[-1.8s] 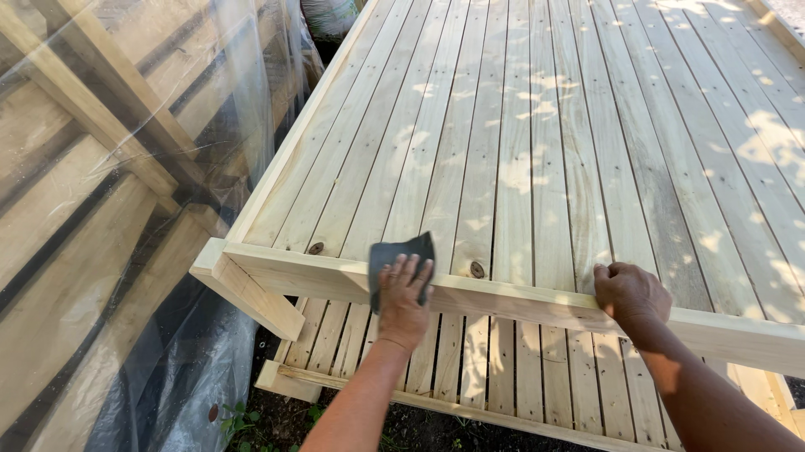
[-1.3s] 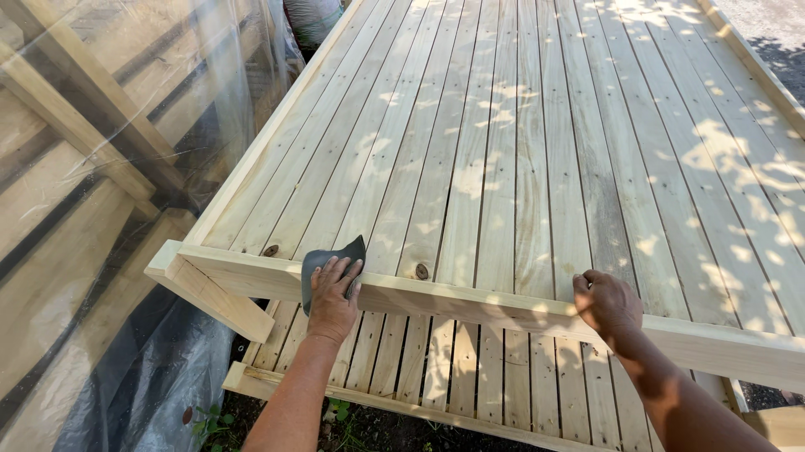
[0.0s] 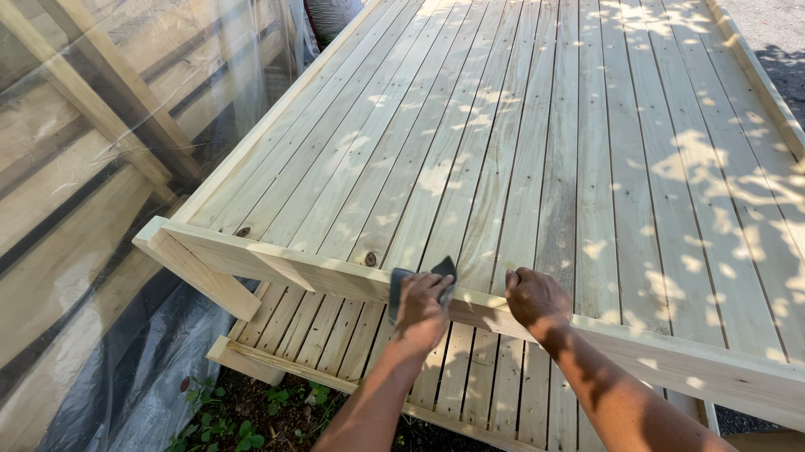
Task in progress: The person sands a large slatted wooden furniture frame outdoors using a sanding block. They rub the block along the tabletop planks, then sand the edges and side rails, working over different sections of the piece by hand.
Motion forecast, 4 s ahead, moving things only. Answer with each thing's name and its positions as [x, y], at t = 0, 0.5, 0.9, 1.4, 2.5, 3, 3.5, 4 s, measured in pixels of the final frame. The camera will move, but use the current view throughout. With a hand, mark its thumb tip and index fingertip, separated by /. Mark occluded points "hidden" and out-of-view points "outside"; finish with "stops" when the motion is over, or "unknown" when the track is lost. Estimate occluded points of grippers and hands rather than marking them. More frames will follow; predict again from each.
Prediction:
dark gray sandpaper sheet: [420, 288] [413, 287] [302, 260] [309, 256] [349, 270] [348, 270] [338, 264] [414, 283]
left hand: [450, 294]/[449, 279] [438, 297]/[440, 283] [330, 260]/[330, 246] [332, 264]/[336, 249] [373, 278]/[373, 282] [371, 281]/[376, 268] [343, 300]/[364, 269] [434, 303]/[446, 285]
right hand: [512, 271]/[514, 291] [516, 273]/[520, 292] [525, 277]/[529, 294] [540, 280]/[547, 299] [541, 285]/[550, 301] [541, 284]/[549, 299] [546, 282]/[549, 305] [560, 291]/[562, 303]

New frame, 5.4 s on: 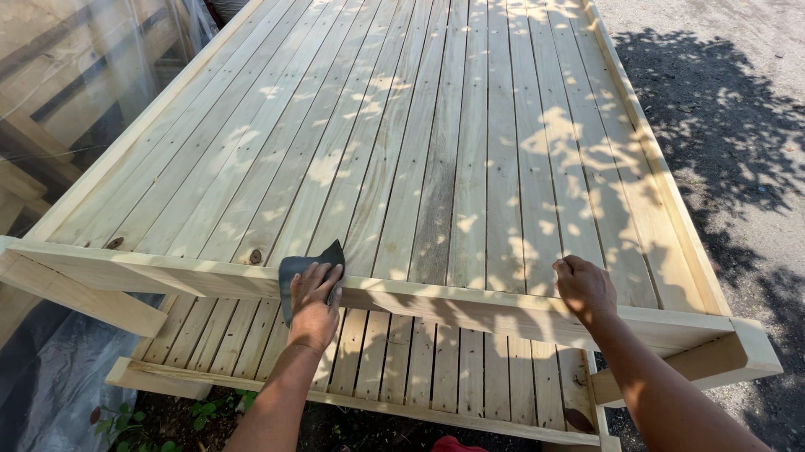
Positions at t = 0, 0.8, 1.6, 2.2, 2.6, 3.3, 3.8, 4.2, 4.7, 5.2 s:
dark gray sandpaper sheet: [309, 277] [478, 292] [457, 287] [457, 288] [340, 274] [351, 276] [257, 271] [258, 268] [256, 281] [281, 290]
left hand: [342, 288]/[343, 265] [497, 309]/[504, 291] [479, 310]/[484, 288] [461, 334]/[474, 296] [367, 289]/[366, 259] [378, 296]/[377, 267] [295, 271]/[286, 252] [285, 272]/[268, 259] [275, 284]/[252, 281] [299, 288]/[278, 290]
right hand: [562, 261]/[558, 268] [554, 255]/[553, 271] [553, 257]/[553, 277] [556, 259]/[557, 280] [558, 262]/[562, 279] [496, 261]/[502, 275] [419, 282]/[431, 291] [389, 290]/[402, 296] [377, 290]/[389, 295] [362, 287]/[373, 292]

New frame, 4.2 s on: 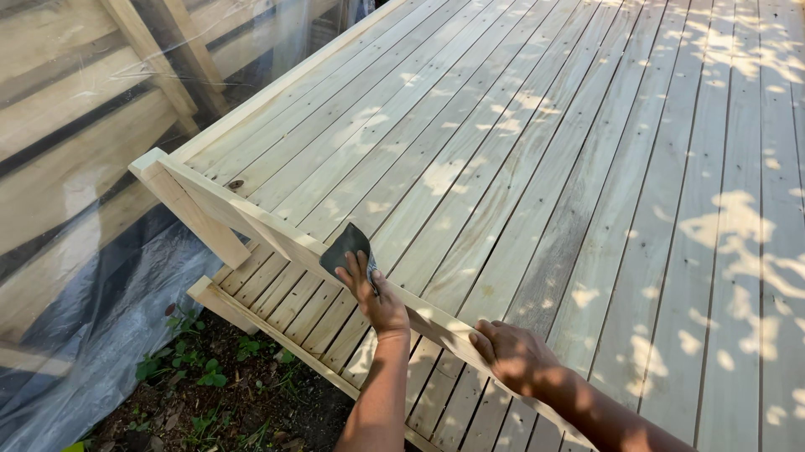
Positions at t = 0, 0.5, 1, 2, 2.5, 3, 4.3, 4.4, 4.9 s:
dark gray sandpaper sheet: [350, 256] [344, 267] [362, 285] [428, 352] [429, 341] [433, 339] [349, 287] [373, 301] [343, 280]
left hand: [373, 269]/[361, 250] [360, 278]/[340, 265] [380, 291]/[359, 282] [427, 347]/[442, 328] [436, 342]/[437, 321] [433, 334]/[438, 321] [356, 288]/[356, 281] [391, 304]/[380, 290] [356, 279]/[343, 272]
right hand: [473, 333]/[482, 343] [460, 328]/[469, 336] [444, 317]/[451, 324] [438, 317]/[444, 322] [435, 313]/[448, 319] [437, 309]/[445, 312] [433, 314]/[444, 318] [429, 310]/[440, 316] [410, 296]/[422, 298]

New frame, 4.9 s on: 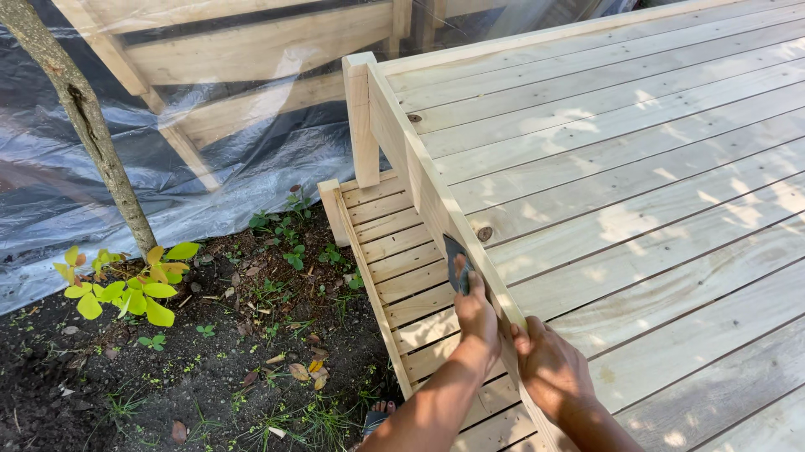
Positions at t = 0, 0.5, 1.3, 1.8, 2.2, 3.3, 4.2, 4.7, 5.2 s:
dark gray sandpaper sheet: [457, 264] [443, 241] [410, 177] [402, 152] [433, 216] [417, 210] [401, 178] [397, 180] [397, 185]
left hand: [470, 272]/[460, 256] [456, 247]/[449, 233] [420, 182]/[417, 173] [412, 154]/[415, 152] [440, 216]/[433, 206] [426, 215]/[424, 209] [411, 177]/[405, 168] [401, 174]/[402, 169] [390, 166]/[407, 170]
right hand: [517, 325]/[525, 333] [497, 285]/[508, 300] [469, 242]/[482, 258] [464, 236]/[477, 254] [461, 236]/[476, 252] [447, 214]/[461, 229] [432, 184]/[445, 200] [431, 187]/[447, 201] [428, 178]/[441, 197]

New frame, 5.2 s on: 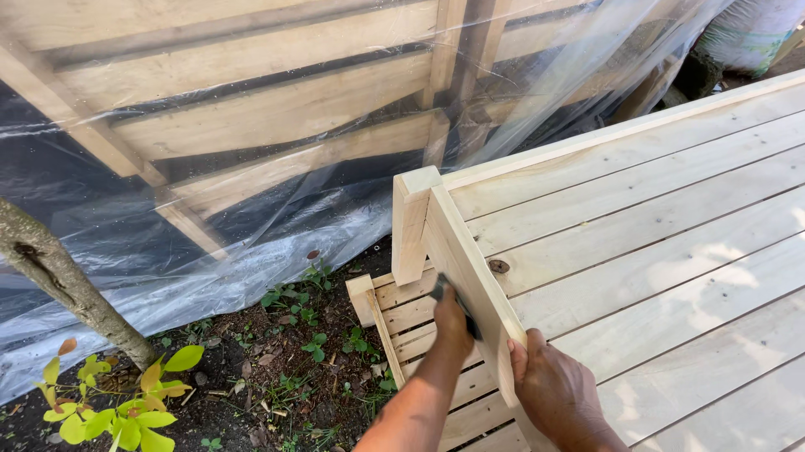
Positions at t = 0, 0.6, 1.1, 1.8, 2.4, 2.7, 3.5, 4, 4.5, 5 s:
dark gray sandpaper sheet: [453, 301] [498, 384] [511, 409] [435, 232] [459, 213] [502, 299] [533, 343] outside outside [577, 358]
left hand: [445, 278]/[464, 278] [494, 366]/[511, 365] [510, 381]/[524, 372] [431, 208]/[440, 201] [496, 240]/[481, 209] [530, 341]/[540, 308] [576, 387]/[574, 363] outside outside [605, 396]/[607, 374]
right hand: [515, 338]/[530, 358] [520, 337]/[528, 340] [516, 331]/[528, 342] [517, 343]/[531, 359] [524, 346]/[528, 360] [567, 362]/[564, 340] outside outside outside outside

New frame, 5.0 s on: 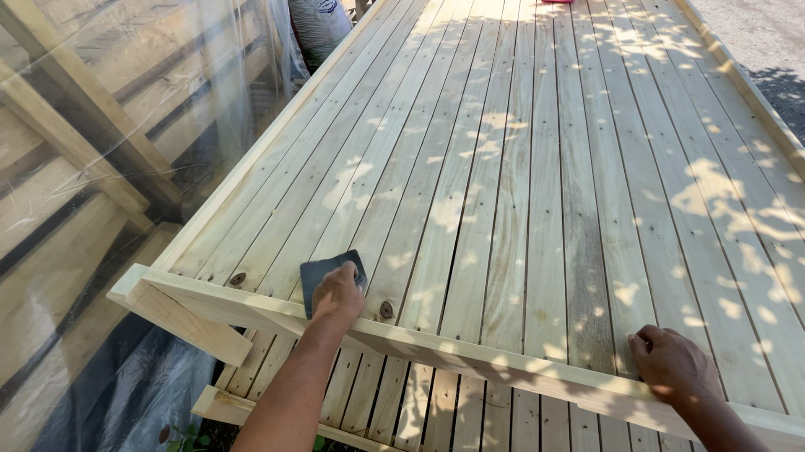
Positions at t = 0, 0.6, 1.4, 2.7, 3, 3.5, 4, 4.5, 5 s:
dark gray sandpaper sheet: [331, 281] [343, 277] [348, 276] [338, 298] [352, 256] [360, 240] [379, 188] [345, 264] [357, 243]
left hand: [358, 284]/[353, 273] [378, 284]/[382, 280] [387, 280]/[388, 278] [371, 309]/[372, 310] [387, 261]/[386, 258] [396, 244]/[394, 242] [413, 185]/[411, 185] [377, 269]/[378, 268] [390, 244]/[390, 242]
right hand: [634, 338]/[640, 347] [574, 319]/[582, 324] [579, 314]/[585, 322] [563, 308]/[571, 320] [561, 307]/[569, 316] [545, 298]/[556, 282] [538, 288]/[549, 280] [534, 281]/[546, 276] [524, 271]/[535, 265]

